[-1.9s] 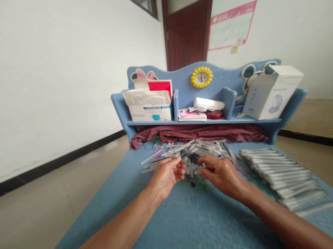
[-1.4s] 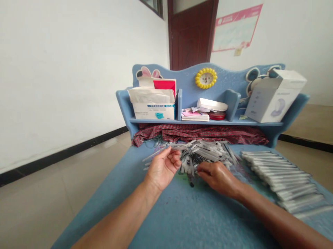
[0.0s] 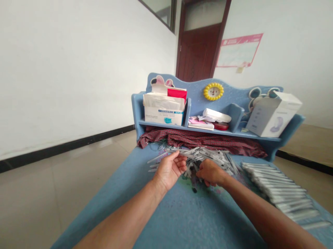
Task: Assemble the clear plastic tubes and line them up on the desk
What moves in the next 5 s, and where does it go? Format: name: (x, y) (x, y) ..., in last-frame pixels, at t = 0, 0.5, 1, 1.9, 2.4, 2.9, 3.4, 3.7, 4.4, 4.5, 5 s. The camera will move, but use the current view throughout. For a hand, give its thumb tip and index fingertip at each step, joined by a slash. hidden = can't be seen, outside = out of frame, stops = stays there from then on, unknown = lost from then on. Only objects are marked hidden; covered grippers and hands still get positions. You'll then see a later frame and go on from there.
clear plastic pen tube: (180, 153) (181, 155) (182, 155) (189, 161) stops
left hand: (179, 152)/(183, 156) (180, 152)/(184, 156) (181, 153)/(183, 155) (188, 158)/(189, 160) stops
right hand: (200, 176)/(203, 182) (201, 176)/(204, 182) (198, 192)/(198, 194) (203, 172)/(204, 177) (203, 173)/(203, 179) (202, 169)/(201, 175) (202, 167)/(203, 181) (200, 172)/(201, 172) (202, 170)/(204, 179) (202, 169)/(204, 182) (202, 170)/(203, 175)

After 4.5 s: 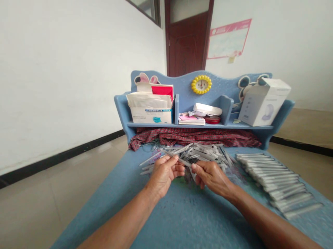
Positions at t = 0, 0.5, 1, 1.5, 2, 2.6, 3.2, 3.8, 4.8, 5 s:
clear plastic pen tube: (181, 160) (181, 160) (181, 160) (180, 160) (176, 155) (166, 154) (179, 166) (180, 168) (183, 163) (182, 163)
small clear pen cap: hidden hidden hidden hidden hidden hidden (196, 144) (191, 146) (190, 154) (187, 155)
left hand: (180, 158)/(180, 159) (180, 158)/(179, 159) (180, 158)/(179, 159) (180, 157)/(180, 160) (177, 153)/(177, 155) (169, 148)/(173, 150) (185, 162)/(187, 168) (186, 164)/(188, 171) (185, 167)/(181, 179) (185, 166)/(181, 178)
right hand: (192, 167)/(195, 180) (192, 169)/(194, 173) (192, 169)/(194, 174) (191, 170)/(195, 175) (190, 169)/(193, 180) (181, 170)/(181, 169) (198, 139)/(194, 139) (195, 141)/(192, 143) (190, 155)/(190, 155) (191, 154)/(190, 155)

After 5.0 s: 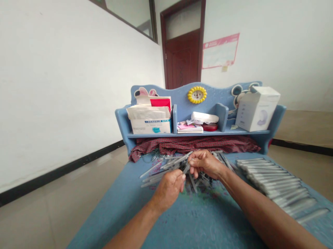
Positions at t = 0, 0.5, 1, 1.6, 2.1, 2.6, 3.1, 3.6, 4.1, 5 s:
clear plastic pen tube: (184, 173) (183, 154) hidden hidden hidden hidden hidden hidden hidden hidden
clear plastic pen tube: hidden hidden hidden hidden hidden hidden hidden (182, 176) (177, 166) (168, 163)
small clear pen cap: (188, 165) (187, 146) hidden hidden hidden hidden hidden hidden hidden hidden
left hand: (186, 176)/(183, 189) (184, 165)/(183, 174) (194, 176)/(191, 168) (189, 176)/(190, 170) (184, 174)/(186, 168) (183, 176)/(185, 170) (183, 177)/(185, 174) (185, 176)/(186, 176) (176, 162)/(176, 164) (167, 159)/(168, 163)
right hand: (192, 163)/(191, 164) (181, 156)/(184, 157) (251, 154)/(251, 157) (275, 169)/(269, 172) (218, 171)/(216, 170) (212, 171)/(209, 168) (211, 171)/(211, 171) (214, 167)/(213, 168) (193, 168)/(197, 172) (203, 169)/(202, 170)

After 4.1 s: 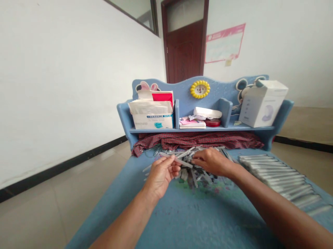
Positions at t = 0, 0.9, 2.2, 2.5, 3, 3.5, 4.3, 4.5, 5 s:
clear plastic pen tube: (178, 161) (168, 158) (163, 158) (174, 161) (173, 154) (175, 155) (178, 160) stops
left hand: (177, 157)/(177, 160) (168, 154)/(169, 158) (163, 154)/(162, 158) (173, 158)/(173, 161) (167, 153)/(169, 155) (171, 155)/(174, 158) (174, 157)/(177, 159) stops
right hand: (194, 163)/(198, 168) (204, 164)/(203, 166) (204, 166)/(204, 167) (202, 167)/(201, 169) (202, 160)/(202, 162) (215, 174)/(214, 174) (198, 162)/(198, 161) (196, 161)/(196, 159) (193, 165)/(194, 162)

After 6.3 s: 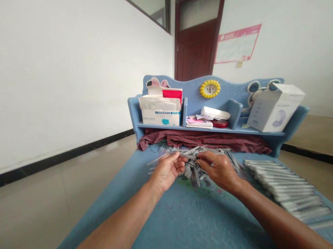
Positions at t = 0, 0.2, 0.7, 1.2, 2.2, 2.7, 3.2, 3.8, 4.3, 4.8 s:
clear plastic pen tube: (183, 156) (182, 155) (183, 156) (184, 155) (184, 156) (184, 156) (184, 156) (184, 155) (183, 152) (175, 149)
left hand: (180, 154)/(182, 156) (180, 153)/(182, 156) (180, 154)/(183, 156) (182, 153)/(182, 154) (181, 154)/(182, 154) (181, 153)/(182, 154) (182, 153)/(182, 154) (184, 153)/(184, 152) (182, 151)/(182, 150) (179, 147)/(178, 150)
right hand: (199, 161)/(197, 162) (199, 161)/(197, 164) (199, 162)/(198, 164) (198, 158)/(200, 169) (199, 159)/(201, 168) (198, 162)/(202, 166) (198, 162)/(202, 167) (199, 162)/(204, 170) (200, 160)/(201, 169) (205, 167)/(204, 169)

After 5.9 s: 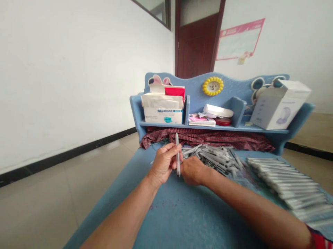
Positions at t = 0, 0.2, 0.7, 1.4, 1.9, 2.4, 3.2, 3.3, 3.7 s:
clear plastic pen tube: (178, 155) (179, 156) (190, 171) (190, 172) (193, 176) (193, 173) hidden hidden hidden
small clear pen cap: hidden hidden (206, 149) (202, 154) (205, 160) (205, 156) hidden hidden hidden
left hand: (182, 146)/(180, 152) (183, 147)/(183, 153) (198, 165)/(197, 173) (199, 165)/(198, 175) (203, 169)/(199, 180) (202, 165)/(198, 175) (203, 163)/(200, 165) (204, 164)/(201, 167) (207, 167)/(204, 171)
right hand: (185, 174)/(183, 174) (190, 167)/(188, 168) (210, 148)/(208, 149) (206, 152)/(205, 154) (210, 158)/(208, 159) (207, 155)/(205, 157) (295, 167)/(293, 171) (312, 178)/(307, 183) (320, 199)/(313, 205)

